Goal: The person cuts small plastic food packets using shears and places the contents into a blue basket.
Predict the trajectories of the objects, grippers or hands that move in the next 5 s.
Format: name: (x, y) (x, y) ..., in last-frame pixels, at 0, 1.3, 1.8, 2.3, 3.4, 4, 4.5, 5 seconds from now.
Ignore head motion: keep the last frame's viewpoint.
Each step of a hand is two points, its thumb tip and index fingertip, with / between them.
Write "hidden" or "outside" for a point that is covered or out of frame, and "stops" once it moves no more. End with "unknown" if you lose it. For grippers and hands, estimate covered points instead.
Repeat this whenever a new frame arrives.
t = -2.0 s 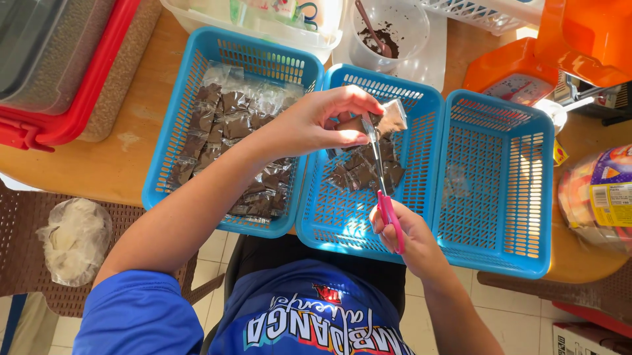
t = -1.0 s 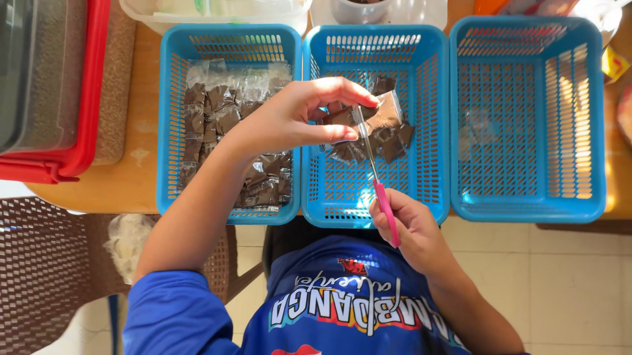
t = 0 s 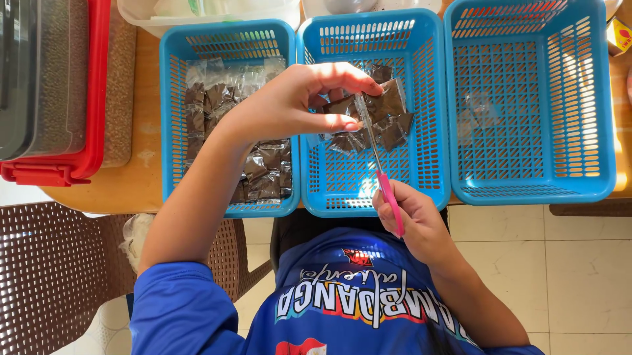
pink-handled scissors: (379, 169) (393, 160) (378, 130) (416, 111) (387, 155) stops
strip of brown powder packets: (365, 105) (353, 92) (355, 117) (375, 114) (345, 96) (344, 98) (347, 105) (347, 107)
left hand: (359, 127)/(379, 96) (349, 111)/(364, 77) (378, 125)/(389, 78) (378, 130)/(395, 90) (353, 117)/(372, 86) (352, 120)/(373, 88) (353, 129)/(375, 95) (353, 131)/(372, 97)
right hand: (381, 203)/(380, 214) (391, 189)/(397, 209) (369, 164)/(361, 152) (399, 148)/(385, 132) (394, 191)/(393, 200) (392, 190)/(398, 204) stops

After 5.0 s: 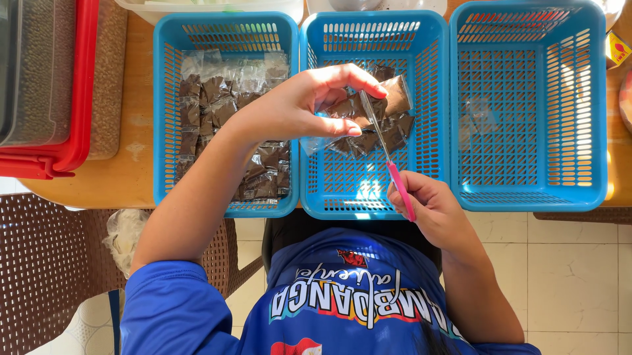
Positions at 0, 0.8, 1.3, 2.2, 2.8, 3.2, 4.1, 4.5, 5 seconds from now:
pink-handled scissors: (388, 159) (417, 126) (443, 119) (388, 157) (387, 160) (387, 159) (445, 152) (490, 154) (445, 145)
strip of brown powder packets: (354, 108) (375, 131) (386, 120) (368, 97) (371, 97) (372, 104) (394, 99) (507, 110) (475, 123)
left hand: (357, 133)/(380, 99) (383, 159)/(409, 106) (371, 133)/(387, 118) (357, 116)/(375, 93) (357, 122)/(376, 95) (361, 130)/(380, 103) (399, 106)/(405, 96) (503, 123)/(507, 125) (273, 114)/(265, 114)
right hand: (392, 192)/(401, 209) (397, 166)/(383, 148) (417, 157)/(403, 147) (392, 195)/(404, 207) (391, 195)/(405, 206) (390, 195)/(404, 205) (439, 188)/(438, 207) (465, 197)/(453, 203) (433, 184)/(428, 196)

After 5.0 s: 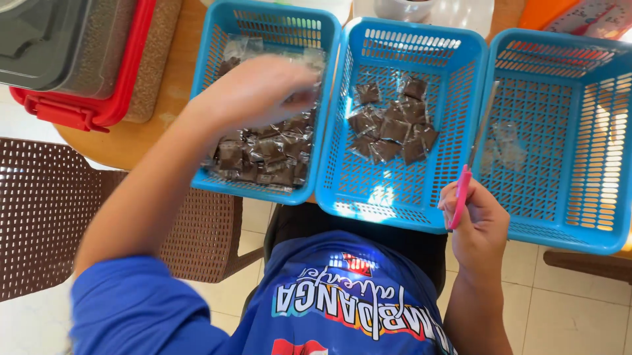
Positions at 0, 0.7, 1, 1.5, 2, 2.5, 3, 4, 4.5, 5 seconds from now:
pink-handled scissors: (470, 160) (438, 153) (430, 160) (417, 165) (423, 162) (417, 162) (417, 162) (417, 164) (440, 156) (465, 127)
strip of brown powder packets: hidden (294, 97) (363, 96) (404, 81) (404, 93) (403, 95) (400, 97) (404, 110) (381, 103) (407, 130)
left hand: (307, 104)/(299, 102) (299, 108)/(304, 91) (388, 88)/(409, 70) (403, 90)/(423, 63) (404, 108)/(428, 73) (402, 113)/(428, 81) (403, 114)/(429, 82) (401, 129)/(428, 92) (395, 117)/(421, 70) (406, 138)/(439, 100)
right hand: (452, 196)/(444, 208) (421, 185)/(424, 205) (422, 195)/(414, 211) (414, 203)/(403, 208) (421, 199)/(414, 210) (416, 196)/(416, 209) (416, 196)/(416, 211) (412, 199)/(416, 217) (430, 188)/(422, 204) (440, 165)/(423, 147)

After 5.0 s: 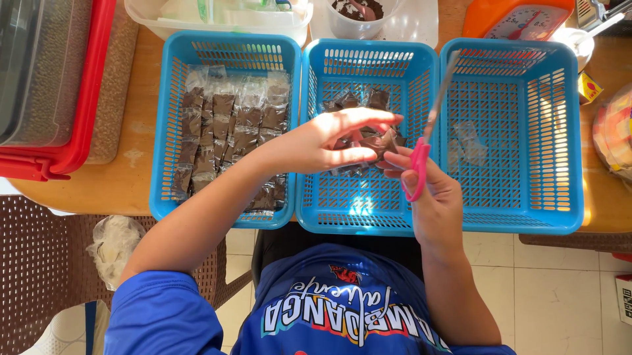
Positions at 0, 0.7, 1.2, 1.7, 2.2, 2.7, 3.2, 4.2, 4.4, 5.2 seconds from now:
pink-handled scissors: (426, 136) (414, 171) (384, 170) (383, 170) (384, 173) (385, 169) (394, 144) (419, 164) (394, 171) (384, 170)
strip of brown powder packets: (373, 144) (349, 102) (351, 112) (352, 115) (354, 122) (347, 117) (361, 139) (349, 104) (345, 98) (354, 114)
left hand: (373, 152)/(398, 114) (353, 115)/(366, 89) (357, 130)/(372, 106) (357, 130)/(372, 100) (357, 136)/(374, 106) (356, 129)/(371, 101) (381, 144)/(396, 123) (352, 113)/(362, 92) (344, 105)/(356, 79) (357, 125)/(372, 98)
right hand: (408, 174)/(391, 158) (420, 214)/(392, 202) (390, 211)/(393, 215) (384, 205)/(392, 217) (383, 203)/(393, 218) (385, 200)/(396, 219) (383, 182)/(374, 166) (416, 210)/(397, 195) (402, 213)/(392, 213) (383, 206)/(394, 218)

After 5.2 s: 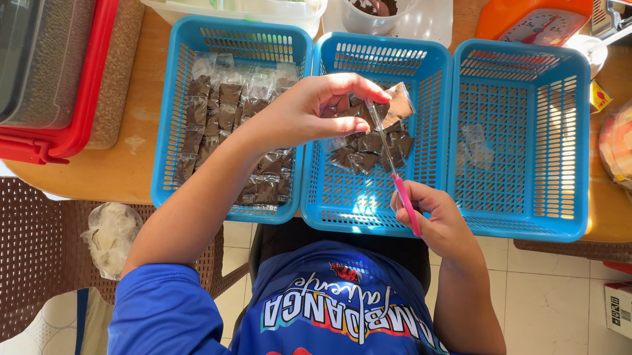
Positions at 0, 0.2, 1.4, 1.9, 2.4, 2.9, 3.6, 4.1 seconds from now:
pink-handled scissors: (393, 171) (393, 170) (414, 146) (447, 128) (421, 163) (386, 172) stops
strip of brown powder packets: (367, 112) (367, 112) (364, 137) (386, 146) (373, 92) (375, 105) (377, 110) (380, 119)
left hand: (370, 124)/(387, 97) (370, 126)/(387, 97) (376, 143)/(398, 106) (379, 157)/(393, 135) (365, 121)/(374, 103) (363, 130)/(377, 114) (366, 137)/(378, 118) (367, 148)/(385, 125)
right hand: (391, 207)/(401, 219) (390, 206)/(401, 220) (397, 183)/(386, 168) (426, 166)/(410, 150) (424, 205)/(396, 192) (390, 211)/(395, 217) (389, 212)/(405, 221) (386, 205)/(402, 223)

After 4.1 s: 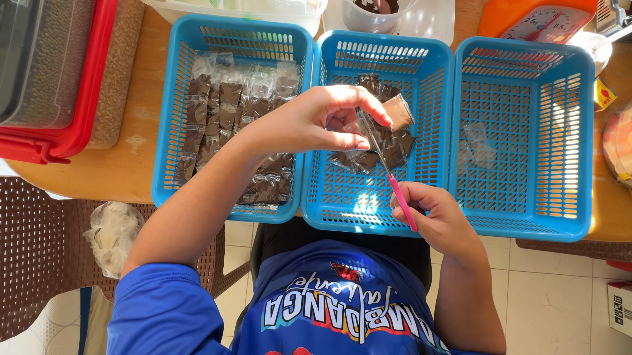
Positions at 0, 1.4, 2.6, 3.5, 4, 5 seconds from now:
pink-handled scissors: (388, 173) (514, 170) (439, 162) (446, 136) (442, 138) (387, 168)
strip of brown powder packets: (381, 118) (508, 136) (474, 149) hidden hidden hidden
strip of brown powder packets: hidden hidden (259, 133) (369, 162) (356, 118) (355, 106)
left hand: (368, 147)/(386, 124) (517, 138)/(512, 142) (257, 148)/(263, 135) (377, 175)/(372, 165) (353, 127)/(359, 118) (365, 124)/(382, 99)
right hand: (387, 205)/(404, 222) (493, 213)/(463, 213) (424, 195)/(421, 207) (422, 172)/(399, 161) (423, 168)/(413, 168) (399, 212)/(383, 207)

